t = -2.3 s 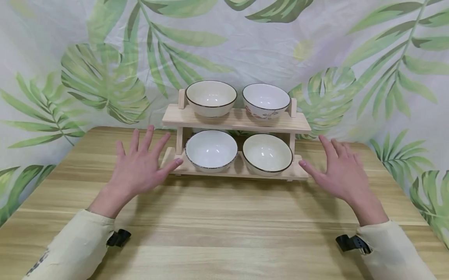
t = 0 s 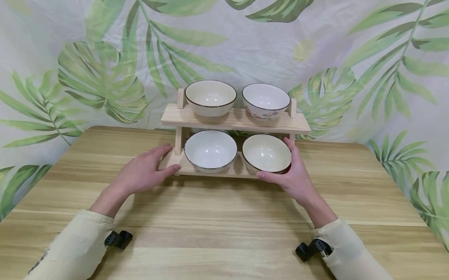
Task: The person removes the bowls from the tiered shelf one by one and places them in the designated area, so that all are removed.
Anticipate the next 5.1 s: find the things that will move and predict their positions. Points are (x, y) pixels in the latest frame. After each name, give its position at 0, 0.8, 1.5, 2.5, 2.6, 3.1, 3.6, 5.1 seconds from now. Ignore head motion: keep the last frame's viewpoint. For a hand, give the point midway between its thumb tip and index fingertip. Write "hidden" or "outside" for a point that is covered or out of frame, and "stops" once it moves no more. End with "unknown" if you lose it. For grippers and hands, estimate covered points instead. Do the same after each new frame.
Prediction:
cream bowl with brown rim: (267, 155) (270, 157) (272, 161) (250, 188) (248, 190) (235, 198) (224, 202) (212, 208)
right hand: (264, 153) (268, 155) (269, 159) (248, 182) (245, 184) (233, 191) (223, 194) (213, 203)

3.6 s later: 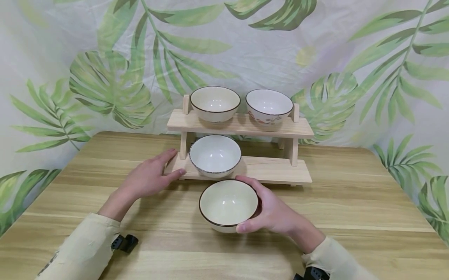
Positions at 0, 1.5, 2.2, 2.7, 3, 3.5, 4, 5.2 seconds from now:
cream bowl with brown rim: (229, 205) (217, 211) stops
right hand: (227, 197) (218, 206) (221, 201) (233, 184) (235, 176) (229, 160) (220, 155) (212, 153)

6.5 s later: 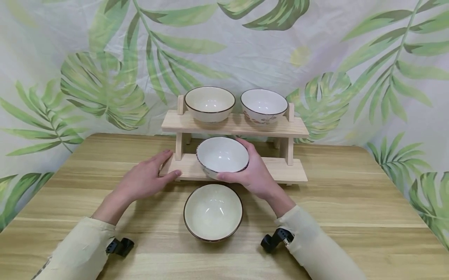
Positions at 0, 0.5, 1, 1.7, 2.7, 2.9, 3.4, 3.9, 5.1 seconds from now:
white bowl with speckled rim: (222, 158) (231, 158) (246, 165) (264, 181) (273, 206) (272, 209) (271, 210) (270, 211) (267, 212)
right hand: (220, 154) (228, 156) (242, 163) (260, 179) (270, 201) (269, 203) (269, 206) (268, 208) (272, 192)

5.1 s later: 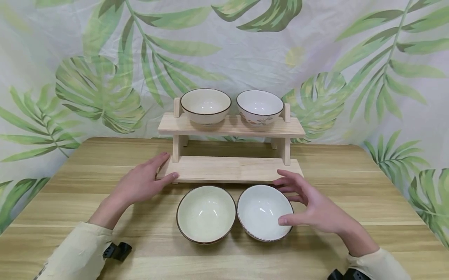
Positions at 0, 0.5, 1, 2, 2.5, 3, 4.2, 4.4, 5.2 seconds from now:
white bowl with floral pattern: (260, 107) (260, 107) (260, 107) (260, 107) (259, 108) (260, 108) (267, 114) (272, 117) (290, 130)
right hand: (269, 193) (275, 165) (278, 128) (261, 108) (257, 105) (255, 104) (263, 112) (268, 114) (286, 128)

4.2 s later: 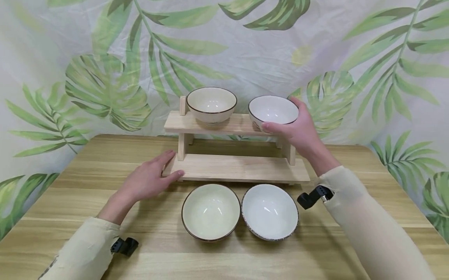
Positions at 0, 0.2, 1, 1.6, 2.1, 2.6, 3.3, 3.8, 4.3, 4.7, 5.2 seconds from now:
white bowl with floral pattern: (273, 114) (278, 116) (296, 129) (309, 154) (318, 168) (321, 184) (325, 202) (326, 206) stops
right hand: (269, 111) (273, 113) (292, 127) (304, 153) (313, 167) (317, 183) (321, 200) (322, 203) (318, 207) (319, 204) (317, 184)

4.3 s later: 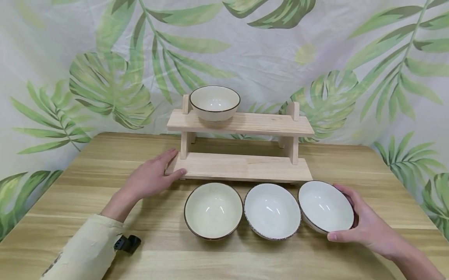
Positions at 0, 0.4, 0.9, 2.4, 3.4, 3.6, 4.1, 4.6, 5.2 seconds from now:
right hand: (321, 207) (322, 205) (320, 184) (250, 119) (219, 103) (214, 102) stops

